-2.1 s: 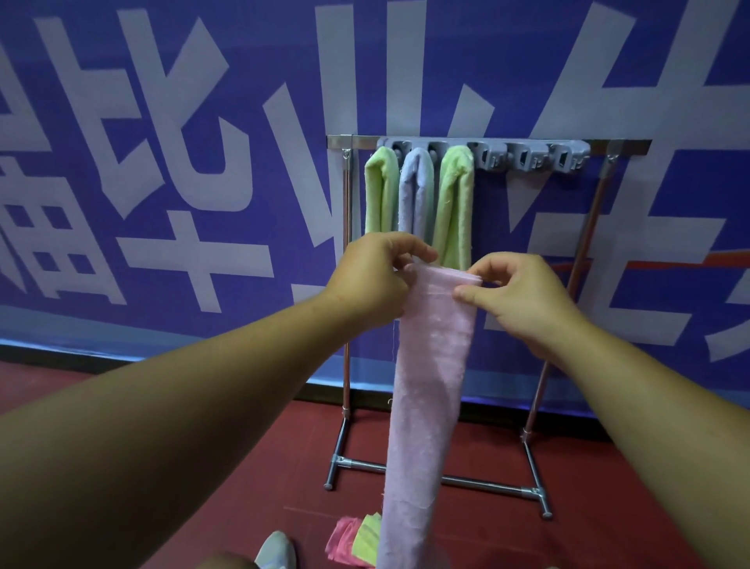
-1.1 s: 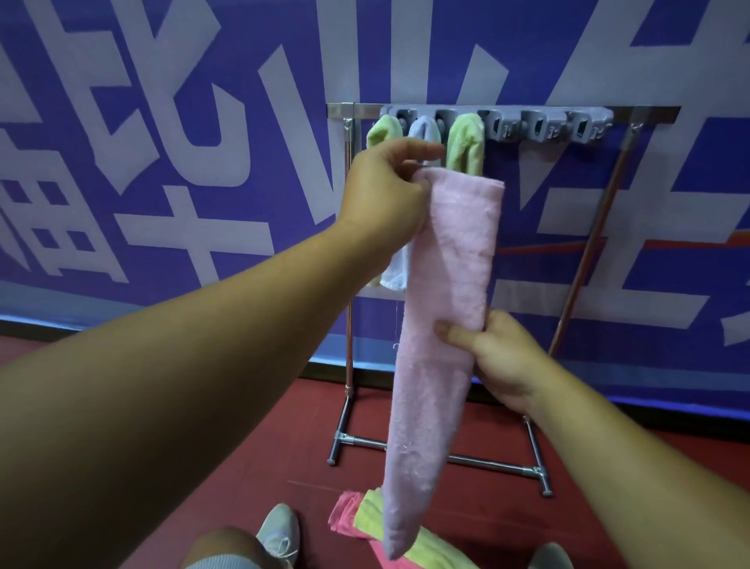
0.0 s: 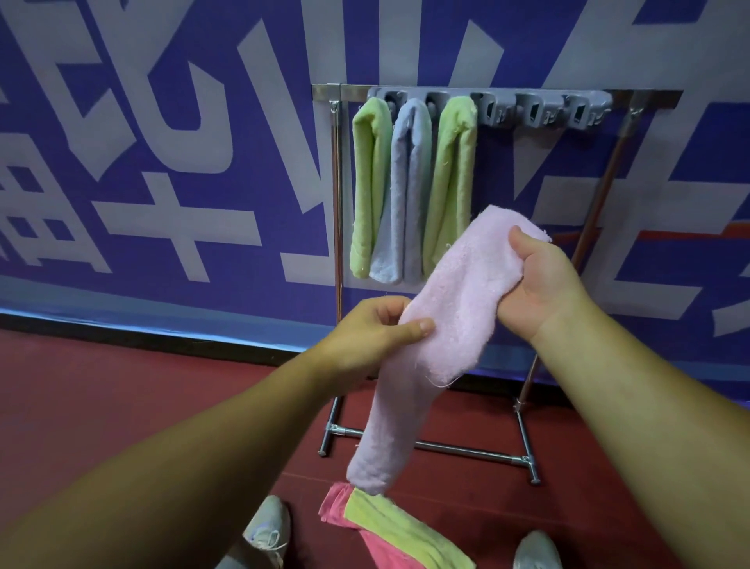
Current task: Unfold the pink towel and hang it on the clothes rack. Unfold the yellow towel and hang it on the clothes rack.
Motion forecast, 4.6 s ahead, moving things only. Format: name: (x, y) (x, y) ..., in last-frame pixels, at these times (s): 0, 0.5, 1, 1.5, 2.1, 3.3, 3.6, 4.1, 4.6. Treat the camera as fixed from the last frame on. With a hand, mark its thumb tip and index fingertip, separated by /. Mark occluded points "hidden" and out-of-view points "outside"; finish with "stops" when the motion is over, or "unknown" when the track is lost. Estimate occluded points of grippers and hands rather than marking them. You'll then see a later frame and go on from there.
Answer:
light pink towel: (439, 340) (435, 314) (498, 255) (526, 240) (529, 165) (453, 278) stops
yellow towel: (408, 531) (408, 531) (408, 531) (408, 531) (408, 531) (408, 531) (408, 531) (408, 531) (392, 473)
left hand: (431, 324)/(427, 334) (477, 217)/(481, 233) (520, 197)/(539, 203) (521, 187)/(524, 195) (512, 94)/(516, 109) (478, 150)/(495, 122) (454, 231)/(465, 217) (383, 428)/(385, 413) (354, 488)/(357, 484)
right hand: (506, 231)/(486, 230) (512, 269)/(484, 291) (556, 182)/(534, 174) (575, 159)/(564, 166) (546, 104)/(552, 124) (524, 121)/(521, 107) (480, 217)/(476, 208) (427, 430)/(419, 417) (403, 497)/(397, 497)

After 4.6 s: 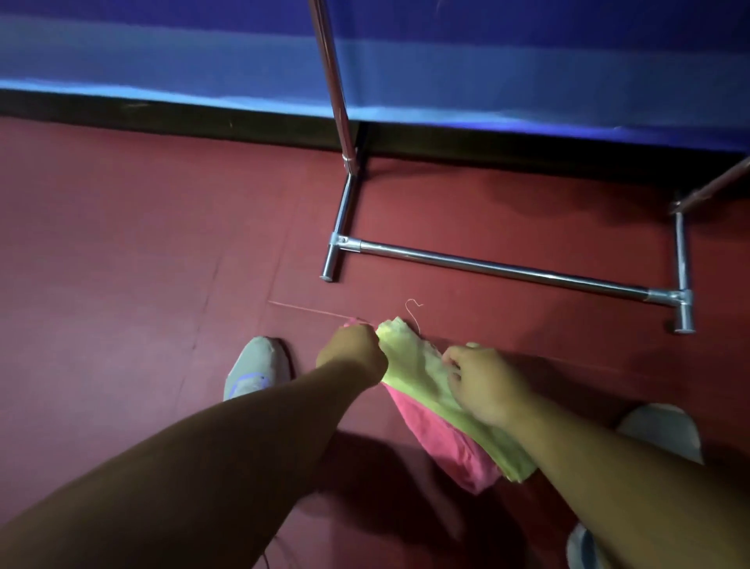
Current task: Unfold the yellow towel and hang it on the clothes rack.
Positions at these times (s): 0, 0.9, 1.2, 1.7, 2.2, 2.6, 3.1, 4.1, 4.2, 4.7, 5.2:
yellow towel: (439, 389) (467, 416) (495, 547) (501, 502) (488, 338) (478, 351) (440, 339) (437, 373) (434, 373) (424, 335) (440, 322)
left hand: (370, 353)/(376, 340) (445, 309)/(440, 314) (494, 214)/(495, 264) (484, 327)/(470, 347) (306, 285)/(313, 292) (391, 221)/(410, 217) (293, 240)/(305, 195) (410, 334)/(440, 333) (405, 329)/(441, 326) (340, 282)/(388, 263) (330, 235)/(326, 221)
right hand: (452, 372)/(442, 366) (468, 327)/(442, 319) (588, 387)/(582, 383) (628, 407)/(622, 367) outside (594, 291)/(589, 208) (585, 292)/(576, 247) (523, 351)/(510, 329) (514, 364)/(488, 327) (567, 295)/(559, 287) (611, 240)/(594, 234)

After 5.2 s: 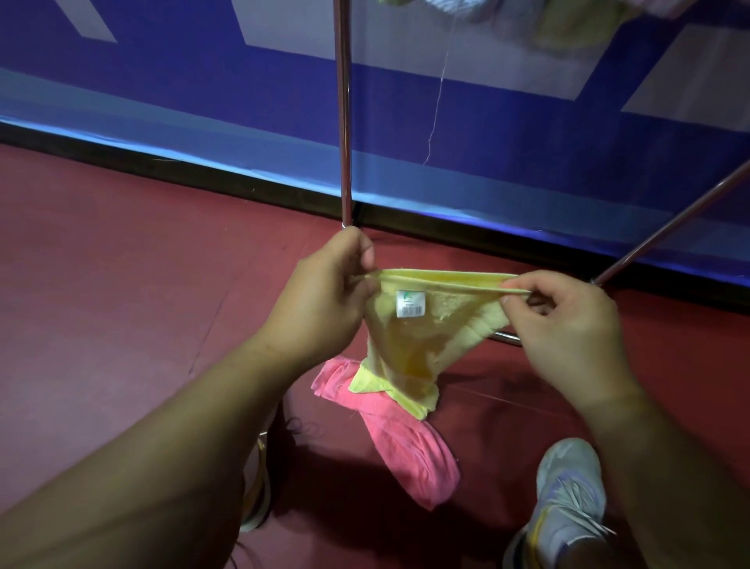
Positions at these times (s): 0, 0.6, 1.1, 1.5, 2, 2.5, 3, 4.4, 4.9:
yellow towel: (420, 331) (433, 321) (549, 294) hidden hidden hidden hidden hidden hidden
left hand: (364, 282)/(369, 274) (380, 282)/(409, 262) (469, 43)/(583, 6) unknown
right hand: (505, 298)/(497, 294) (535, 301)/(501, 279) unknown

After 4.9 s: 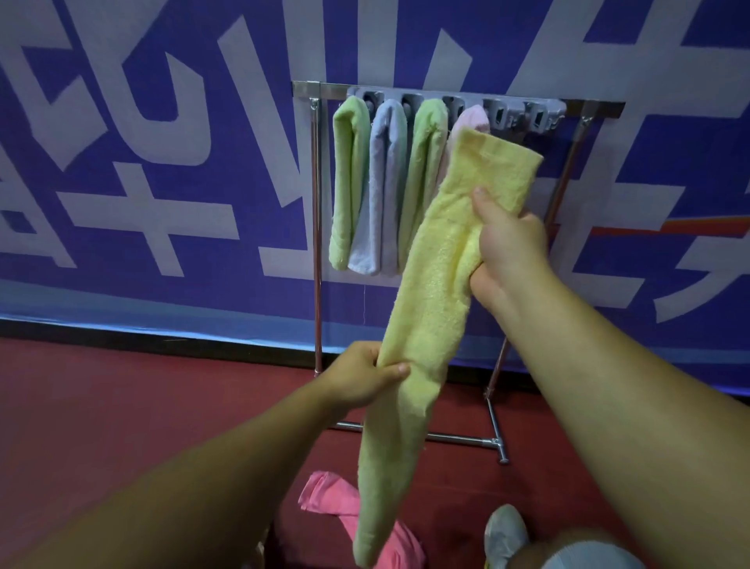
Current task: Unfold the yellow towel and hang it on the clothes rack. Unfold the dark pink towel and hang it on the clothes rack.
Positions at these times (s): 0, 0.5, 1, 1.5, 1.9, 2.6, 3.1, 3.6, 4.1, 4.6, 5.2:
yellow towel: (428, 323) (409, 305) (422, 304) (525, 244) (539, 250) (509, 175) (504, 186) (498, 190) stops
dark pink towel: (346, 510) (346, 510) (346, 510) (346, 510) (346, 510) (346, 510) (346, 510) (346, 510) (346, 510) (346, 510) (363, 519)
left hand: (405, 368)/(409, 374) (432, 239)/(442, 250) (465, 231)/(464, 244) (521, 170)/(533, 187) (563, 139)/(569, 155) (523, 87)/(513, 96) (506, 110)/(519, 115) (464, 140)/(476, 134) (362, 322)/(369, 313) (316, 450)/(314, 455) (322, 478)/(319, 482)
right hand: (466, 193)/(469, 198) (479, 328)/(469, 329) (470, 213)/(453, 238) (560, 169)/(531, 195) (568, 150)/(552, 165) (537, 85)/(539, 94) (536, 111)/(536, 110) (504, 105)/(506, 104) (386, 310)/(390, 300) (360, 436)/(357, 432) (366, 478)/(364, 476)

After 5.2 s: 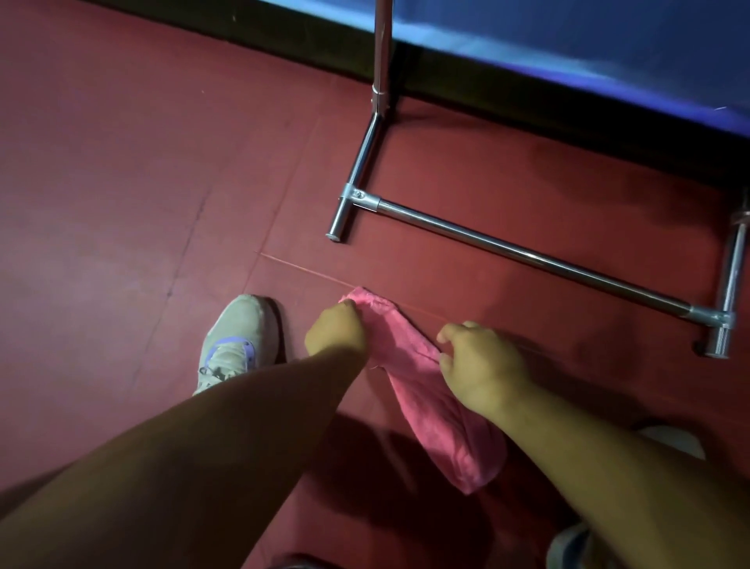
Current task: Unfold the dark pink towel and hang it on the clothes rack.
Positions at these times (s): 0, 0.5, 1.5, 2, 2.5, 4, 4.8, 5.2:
left hand: (363, 313)/(358, 311) (371, 337)/(378, 313) unknown
right hand: (443, 351)/(438, 339) (459, 359)/(448, 336) unknown

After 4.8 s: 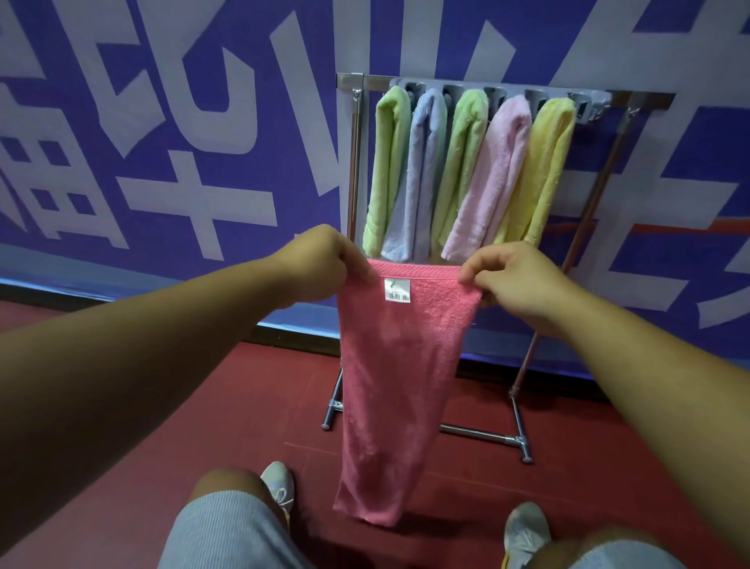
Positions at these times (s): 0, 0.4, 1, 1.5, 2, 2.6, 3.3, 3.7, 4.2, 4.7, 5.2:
dark pink towel: (396, 387) (398, 413) (397, 404) (396, 395) (402, 409) (401, 385) (430, 345) (388, 411) (438, 323) (561, 243) (632, 214)
left hand: (330, 269)/(374, 276) (383, 274)/(407, 263) (414, 271)/(419, 269) (401, 275)/(415, 272) (402, 282)/(412, 273) (382, 271)/(419, 267) (409, 406)/(413, 404) (430, 319)/(425, 340) (472, 261)/(461, 274) (570, 164)/(561, 187) (644, 106)/(637, 125)
right hand: (481, 284)/(462, 283) (435, 294)/(422, 288) (409, 270)/(422, 266) (407, 280)/(424, 281) (418, 276)/(419, 303) (442, 295)/(439, 272) (469, 190)/(465, 195) (462, 274)/(462, 223) (460, 230)/(473, 273) (634, 123)/(612, 158) (651, 104)/(638, 129)

